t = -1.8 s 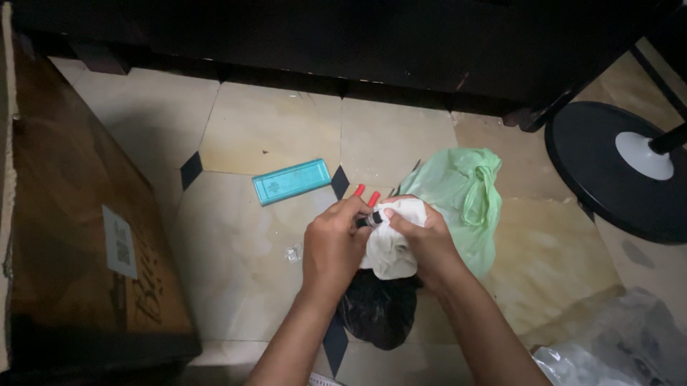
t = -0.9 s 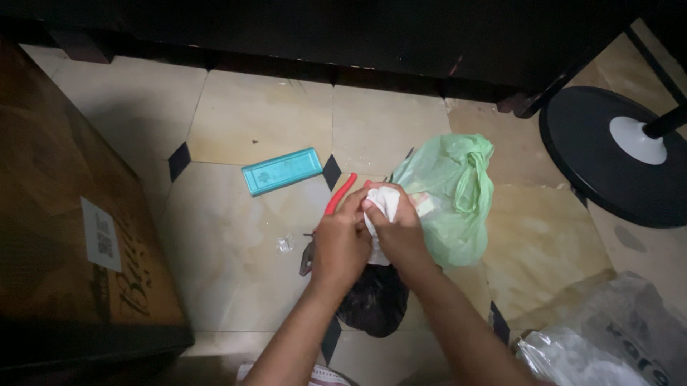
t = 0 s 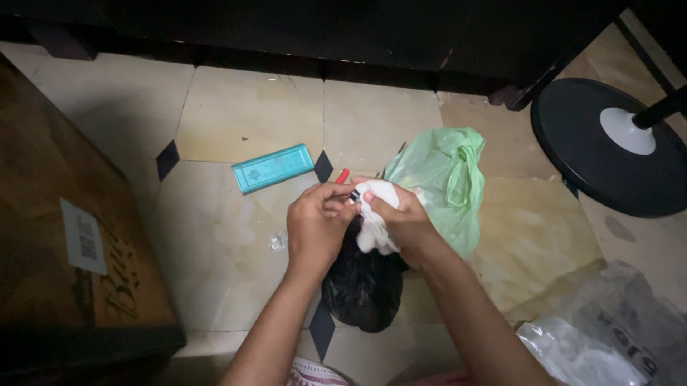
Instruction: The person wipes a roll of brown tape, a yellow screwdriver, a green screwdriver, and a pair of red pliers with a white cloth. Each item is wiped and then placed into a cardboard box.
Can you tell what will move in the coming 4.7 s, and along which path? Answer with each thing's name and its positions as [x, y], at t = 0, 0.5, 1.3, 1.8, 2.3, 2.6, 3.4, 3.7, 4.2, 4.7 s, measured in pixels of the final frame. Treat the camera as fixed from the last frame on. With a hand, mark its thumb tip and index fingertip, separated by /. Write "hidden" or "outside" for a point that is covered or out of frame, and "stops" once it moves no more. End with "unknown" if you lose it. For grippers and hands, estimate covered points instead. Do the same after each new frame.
small black and silver metal part: [354, 196] [352, 192] [356, 192] [359, 192] [359, 200] [367, 192] [350, 186] [344, 184] [361, 188] [348, 197]
left hand: [358, 205]/[351, 188] [345, 198]/[351, 176] [345, 193]/[346, 188] [343, 182]/[353, 179] [345, 188]/[350, 187] [355, 194]/[357, 178] [343, 190]/[344, 183] [331, 182]/[327, 185] [359, 198]/[353, 185] [355, 209]/[350, 186]
right hand: [365, 195]/[355, 187] [362, 206]/[359, 181] [350, 211]/[354, 187] [377, 190]/[369, 186] [375, 204]/[373, 193] [384, 199]/[374, 190] [370, 206]/[369, 194] [375, 202]/[373, 188] [362, 198]/[359, 195] [365, 202]/[366, 200]

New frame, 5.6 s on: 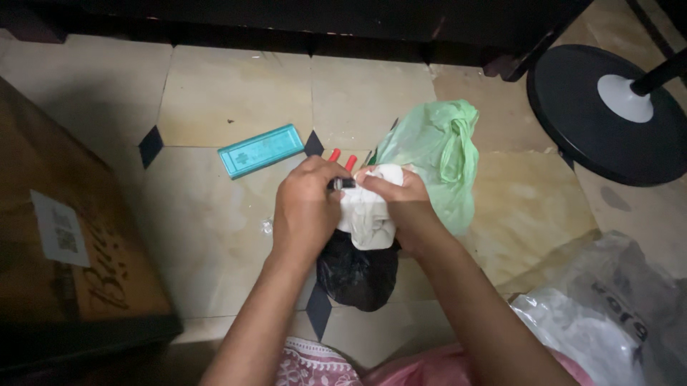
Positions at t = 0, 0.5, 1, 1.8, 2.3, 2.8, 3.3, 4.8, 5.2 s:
small black and silver metal part: [343, 183] [344, 188] [350, 188] [350, 190] [327, 175] [341, 172] [347, 184] [345, 187] [343, 189]
left hand: [340, 193]/[348, 174] [334, 193]/[345, 182] [332, 194]/[341, 185] [331, 192]/[341, 183] [332, 183]/[323, 173] [345, 187]/[334, 172] [361, 180]/[342, 180] [336, 175]/[340, 183] [334, 178]/[337, 177]
right hand: [365, 182]/[362, 181] [363, 193]/[357, 188] [363, 190]/[371, 172] [362, 189]/[369, 172] [359, 197]/[365, 179] [353, 182]/[348, 182] [362, 176]/[359, 182] [358, 192]/[364, 181] [356, 197]/[356, 192]

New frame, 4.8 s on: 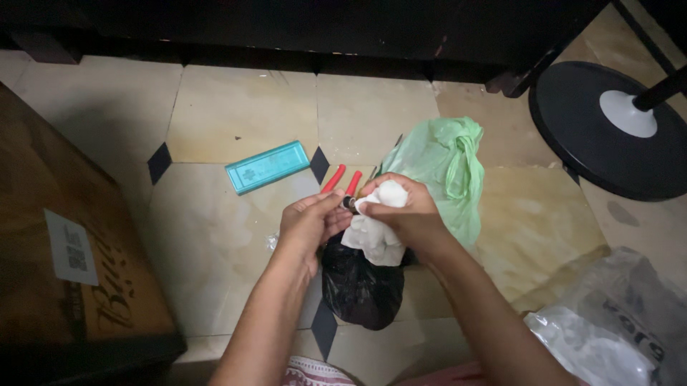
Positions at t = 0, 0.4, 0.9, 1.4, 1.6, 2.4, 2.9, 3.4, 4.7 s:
white cloth: [375, 227] [368, 230] [374, 229] [374, 225] [374, 223] [281, 221] stops
small black and silver metal part: [349, 203] [346, 205] [348, 206] [346, 205] [337, 195] [349, 179] [365, 142] outside hidden
left hand: [340, 191]/[344, 199] [338, 194]/[341, 193] [349, 203]/[346, 196] [351, 205]/[346, 193] [350, 198]/[339, 182] [349, 194]/[347, 172] [338, 142]/[345, 124] outside outside
right hand: [362, 208]/[368, 197] [359, 212]/[359, 208] [366, 211]/[378, 193] [373, 200]/[387, 188] [372, 193]/[387, 180] [359, 207]/[357, 178] [365, 157]/[367, 126] outside/[3, 31] outside

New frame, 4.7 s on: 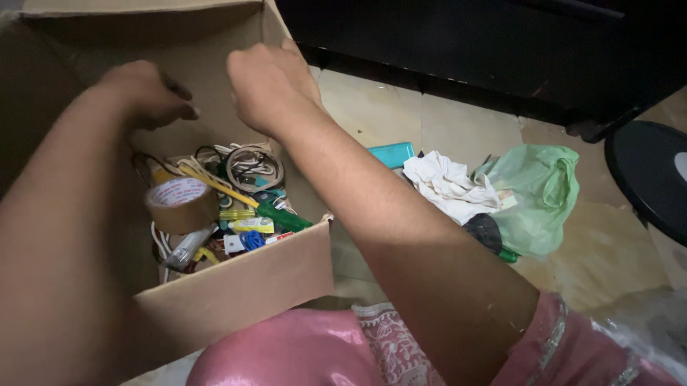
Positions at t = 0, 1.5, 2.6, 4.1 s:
left hand: [195, 119]/[184, 99] [232, 137]/[162, 50] [225, 126]/[153, 11] [441, 210]/[448, 161]
right hand: [240, 95]/[247, 87] [236, 114]/[218, 14] [239, 86]/outside [475, 202]/[507, 163]

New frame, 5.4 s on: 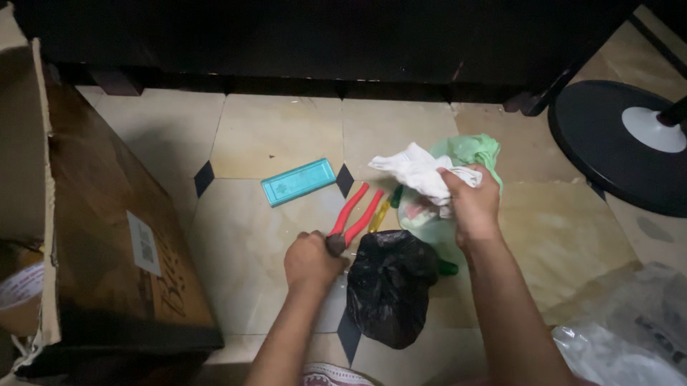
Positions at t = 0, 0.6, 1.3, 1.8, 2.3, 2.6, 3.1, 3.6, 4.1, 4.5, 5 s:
white cloth: [421, 173] [398, 197] [398, 196] [405, 185] [371, 187] [372, 199] [428, 191] [428, 200] [383, 254] [368, 222] [431, 194]
red-handled pliers: [350, 223] [354, 233] [372, 257] [371, 238] [350, 209] [361, 200] [390, 213] [397, 210] [374, 193] [379, 187] [391, 207]
left hand: [345, 261]/[325, 248] [352, 241]/[357, 237] [369, 279]/[388, 248] [360, 199]/[379, 242] [332, 182]/[373, 209] [353, 182]/[376, 218] [399, 209]/[396, 238] [394, 206]/[400, 220] [353, 189]/[380, 209] [354, 187]/[382, 215] [401, 241]/[382, 196]
right hand: [442, 169]/[451, 165] [424, 172]/[420, 171] [408, 187]/[408, 172] [406, 171]/[406, 168] [370, 194]/[370, 173] [377, 210]/[374, 196] [425, 187]/[429, 179] [417, 193]/[425, 184] [369, 226]/[367, 217] [364, 220]/[362, 207] [442, 175]/[427, 168]

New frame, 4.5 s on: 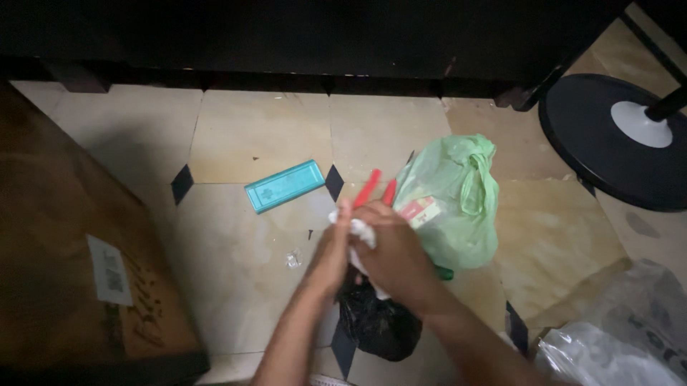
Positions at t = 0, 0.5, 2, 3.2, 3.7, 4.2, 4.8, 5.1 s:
white cloth: [360, 234] [424, 201] [356, 260] [329, 253] [342, 267] [359, 274] [392, 266] [398, 275]
red-handled pliers: [371, 199] [386, 221] [333, 192] [288, 194] [306, 197] [298, 215] [303, 210] [308, 223]
left hand: [344, 198]/[374, 225] [396, 255]/[373, 204] [318, 198]/[352, 201] [276, 199]/[316, 193] [281, 200]/[318, 185] [275, 189]/[307, 186] [308, 207]/[299, 161] [258, 181]/[288, 157]
right hand: [356, 233]/[353, 218] [436, 181]/[419, 173] [336, 244]/[336, 230] [328, 258]/[300, 225] [333, 237]/[332, 211] [333, 244]/[345, 249] [366, 258]/[356, 234] [371, 283]/[358, 255]

